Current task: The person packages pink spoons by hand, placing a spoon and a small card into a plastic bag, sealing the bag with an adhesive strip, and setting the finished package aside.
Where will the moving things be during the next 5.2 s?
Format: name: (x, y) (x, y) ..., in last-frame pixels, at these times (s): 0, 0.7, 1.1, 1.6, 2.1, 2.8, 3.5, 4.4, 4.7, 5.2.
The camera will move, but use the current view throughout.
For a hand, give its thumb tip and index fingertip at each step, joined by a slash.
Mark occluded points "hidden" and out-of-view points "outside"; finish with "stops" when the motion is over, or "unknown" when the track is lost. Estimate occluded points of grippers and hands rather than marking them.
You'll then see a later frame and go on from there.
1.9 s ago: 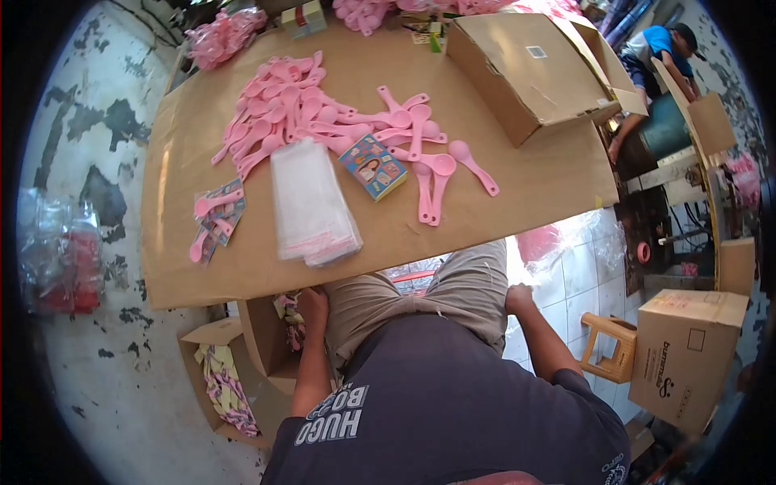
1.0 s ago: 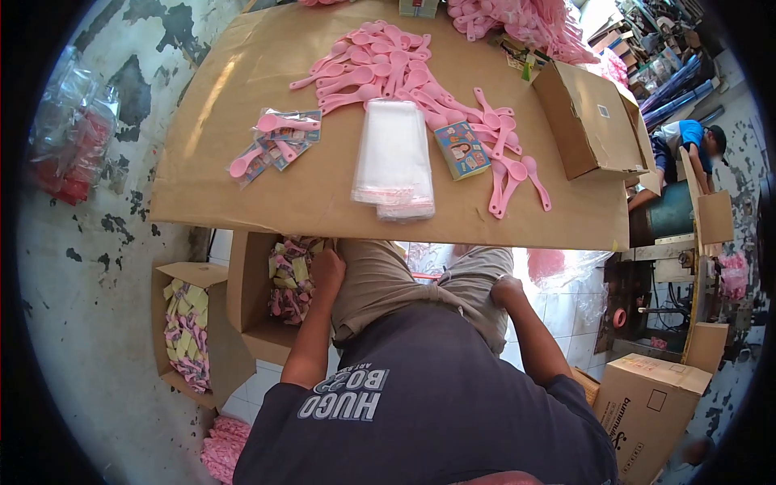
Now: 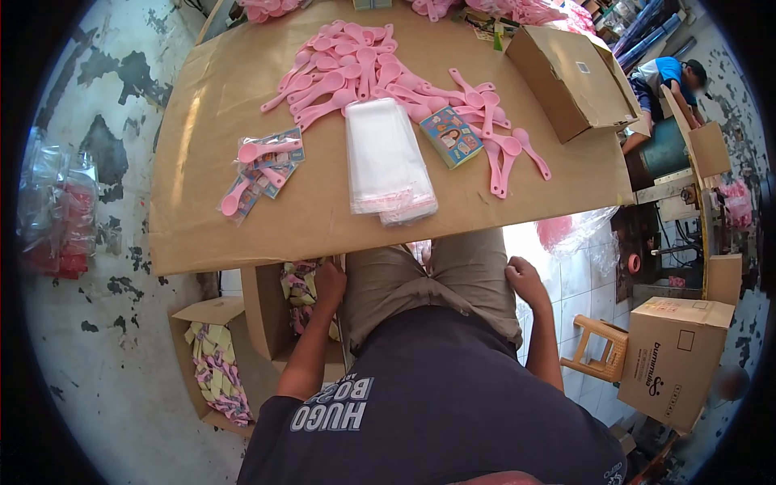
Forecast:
pink plastic spoon: (531, 152) (530, 150) (534, 149) (535, 151) (537, 146) (536, 143) (537, 141) stops
right hand: (508, 265)/(510, 267) (541, 158)/(549, 144) (536, 152)/(544, 146) stops

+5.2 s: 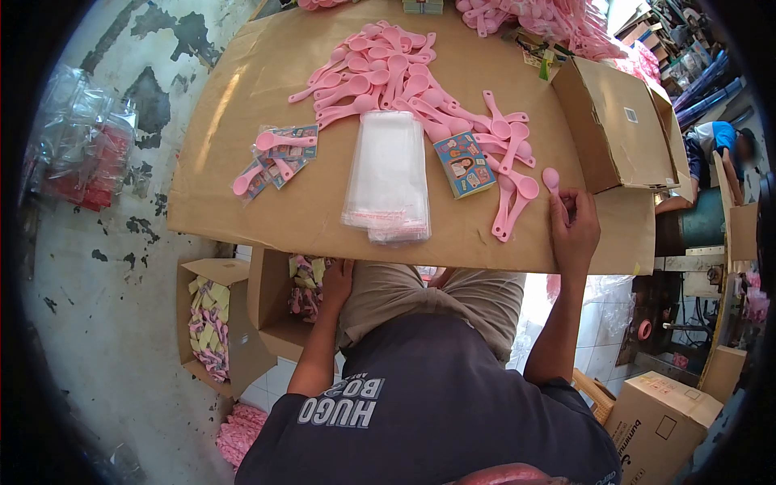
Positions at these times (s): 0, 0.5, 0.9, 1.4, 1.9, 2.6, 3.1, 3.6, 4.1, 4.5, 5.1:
pink plastic spoon: (554, 189) (554, 189) (557, 191) (554, 192) (557, 205) stops
blue picture card with yellow back: (464, 164) (464, 164) (464, 164) (464, 164) (464, 164) (464, 164) (491, 155) (481, 197) (464, 207) (420, 177) (412, 201)
clear plastic bag: hidden hidden hidden hidden hidden (383, 172) (379, 172) (321, 174) (340, 192) (346, 198) (326, 198)
left hand: (349, 254)/(347, 255) (349, 253)/(348, 256) (354, 254)/(347, 250) (361, 433)/(451, 385) outside (360, 161)/(346, 169) (362, 165)/(350, 171) (318, 157)/(321, 162) (333, 182)/(334, 177) (351, 188)/(352, 182) (318, 183)/(320, 171)
right hand: (556, 194)/(564, 194) (556, 194)/(564, 194) (557, 193)/(565, 195) (557, 192)/(565, 195) (560, 194)/(565, 196) (464, 165)/(489, 156) (499, 158)/(507, 159) (491, 204)/(490, 203) (469, 222)/(468, 215) (427, 193)/(420, 190) (418, 216)/(421, 213)

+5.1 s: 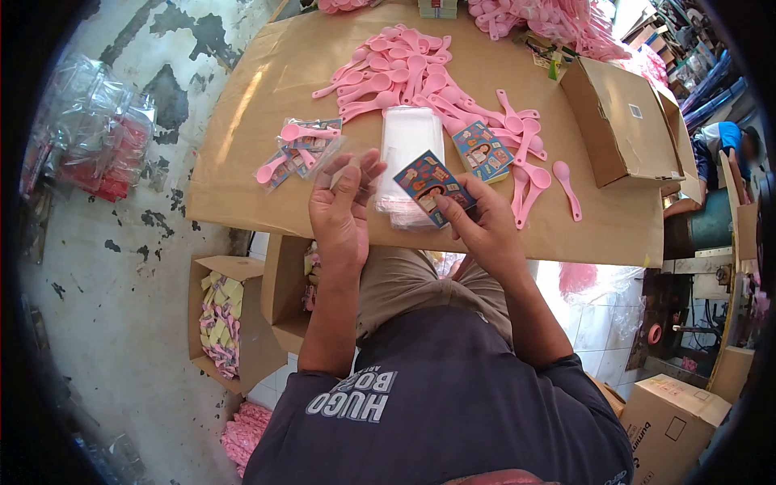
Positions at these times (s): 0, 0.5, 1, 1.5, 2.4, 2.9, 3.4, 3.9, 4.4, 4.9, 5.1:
pink plastic spoon: (567, 188) (567, 188) (567, 188) (567, 188) (567, 188) (567, 188) (582, 186) (450, 224) (440, 200) (448, 202) (473, 214)
blue picture card with yellow back: (433, 187) (459, 186) (452, 193) (428, 192) (431, 205) (361, 196) (361, 186) (405, 189) (444, 213) (448, 215) (471, 229)
clear plastic bag: (354, 178) (392, 179) (401, 183) (411, 182) (440, 214) (376, 202) (376, 192) (421, 202) (449, 222) (456, 231) (474, 238)
left hand: (347, 164)/(348, 154) (395, 166)/(397, 155) (406, 169)/(409, 159) (420, 179)/(420, 167) (432, 185)/(434, 135) (344, 165)/(364, 146) (331, 165)/(353, 138) (380, 167)/(408, 139) (436, 187)/(462, 173) (442, 176)/(478, 171) (455, 186)/(488, 179)
right hand: (440, 196)/(442, 195) (465, 193)/(464, 190) (461, 199)/(458, 196) (454, 206)/(455, 199) (455, 219)/(468, 222) (507, 207)/(515, 197) (585, 203)/(585, 197) (485, 255)/(479, 231) (468, 242)/(493, 208) (495, 230)/(491, 211) (480, 251)/(476, 232)

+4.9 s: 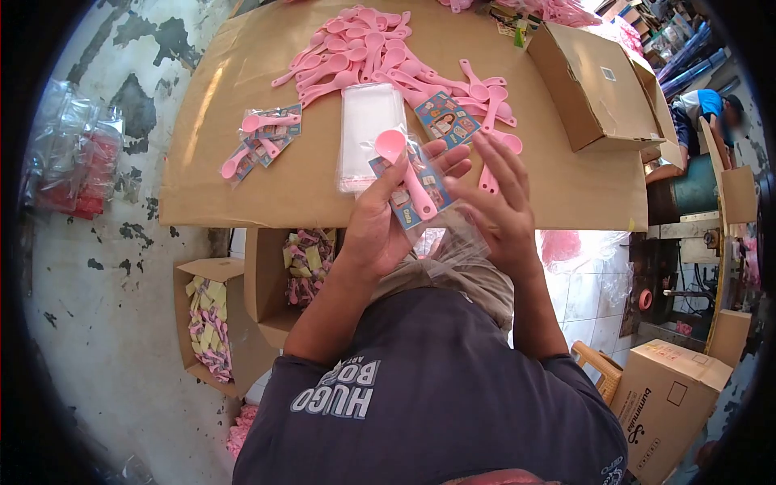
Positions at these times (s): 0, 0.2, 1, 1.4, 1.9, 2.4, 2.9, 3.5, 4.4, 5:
pink plastic spoon: (406, 172) (434, 182) hidden hidden hidden hidden hidden hidden (279, 145) (279, 145)
blue picture card with yellow back: (411, 188) (445, 201) (441, 232) (459, 237) (463, 238) (444, 215) (458, 224) (467, 220) (278, 153) (278, 153)
clear plastic bag: (422, 204) (448, 210) (443, 223) (460, 225) (465, 228) (445, 212) (457, 222) (466, 218) (278, 150) (278, 150)
blue picture card with yellow back: (446, 120) (446, 120) (446, 120) (446, 120) (446, 120) (446, 120) (446, 120) (446, 120) (446, 120) (473, 111)
clear plastic bag: hidden hidden hidden hidden hidden hidden hidden hidden (373, 139) (335, 129)
left hand: (400, 146)/(440, 139) (415, 156)/(452, 147) (448, 209)/(443, 167) (461, 221)/(457, 163) (461, 219)/(460, 183) (432, 189)/(441, 176) (427, 202)/(436, 185) (445, 220)/(446, 194) (355, 139)/(338, 144) (332, 140)/(325, 135)
right hand: (464, 200)/(456, 178) (448, 222)/(441, 201) (476, 188)/(482, 166) (473, 178)/(477, 163) (576, 155)/(581, 150) (472, 193)/(467, 180) (485, 195)/(478, 191) (477, 205)/(491, 170) (458, 125)/(479, 116) (489, 127)/(492, 128)

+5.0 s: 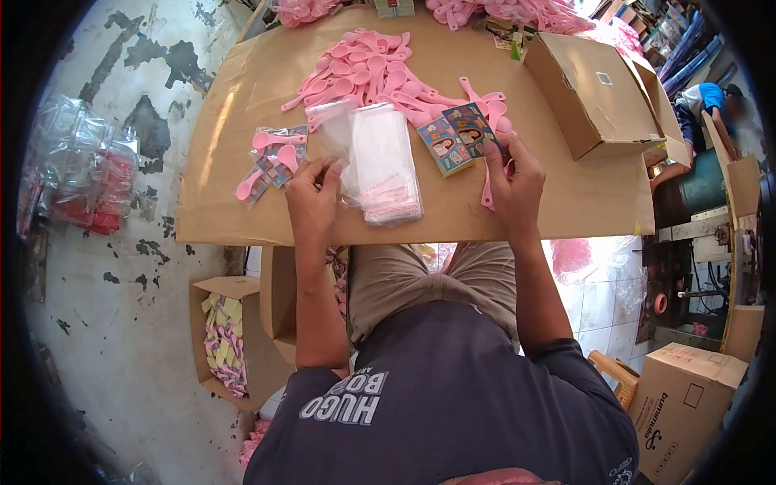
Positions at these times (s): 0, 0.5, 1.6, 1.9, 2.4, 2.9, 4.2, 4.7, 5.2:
pink plastic spoon: (504, 173) (504, 173) (504, 173) (504, 173) (504, 173) (504, 173) (499, 195) (401, 220) (383, 204)
blue picture card with yellow back: (470, 129) (383, 183) (417, 200) (414, 186) (408, 189) (408, 199) (322, 191) (369, 197) (395, 213)
clear plastic bag: (342, 152) (354, 161) (383, 178) (394, 182) (410, 191) (418, 207) (336, 196) (389, 209) (406, 221)
left hand: (340, 162)/(333, 157) (336, 163)/(337, 163) (381, 167)/(386, 151) (397, 172)/(400, 157) (408, 177)/(394, 136) (404, 171)/(401, 127) (283, 170)/(298, 144) (329, 167)/(352, 142) (364, 174)/(393, 152)
right hand: (486, 142)/(490, 143) (404, 183)/(411, 178) (438, 203)/(429, 201) (443, 196)/(444, 188) (432, 200)/(428, 194) (425, 207)/(437, 200) (509, 192)/(505, 193) (439, 246)/(431, 226) (425, 235)/(442, 207)

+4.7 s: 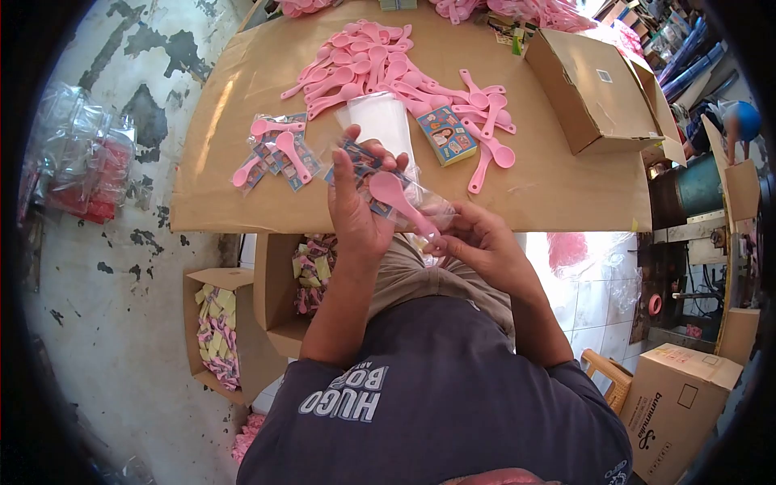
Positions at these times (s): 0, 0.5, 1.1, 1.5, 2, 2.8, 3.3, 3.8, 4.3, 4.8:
pink plastic spoon: (401, 202) (388, 185) (397, 180) (451, 194) hidden hidden hidden hidden hidden hidden
blue picture card with yellow back: (367, 182) (395, 198) (402, 193) (453, 206) (428, 217) (456, 228) (435, 214) (440, 224) (456, 219) (423, 203)
clear plastic bag: (388, 194) (404, 207) (412, 207) (479, 223) (434, 203) (463, 217) (438, 212) (440, 220) (456, 217) (423, 202)
left hand: (329, 150)/(353, 127) (364, 158)/(393, 138) (382, 150)/(418, 136) (405, 160)/(445, 152) (436, 195)/(427, 151) (461, 220)/(455, 167) (437, 192)/(441, 178) (417, 199)/(425, 185) (436, 212)/(428, 182) (406, 209)/(411, 183)
right hand: (437, 233)/(430, 213) (423, 221)/(441, 195) (468, 199)/(457, 177) (466, 229)/(460, 206) (467, 184)/(488, 152) (503, 158)/(507, 150) (485, 189)/(476, 179) (471, 193)/(464, 190) (468, 213)/(481, 203) (453, 213)/(463, 186)

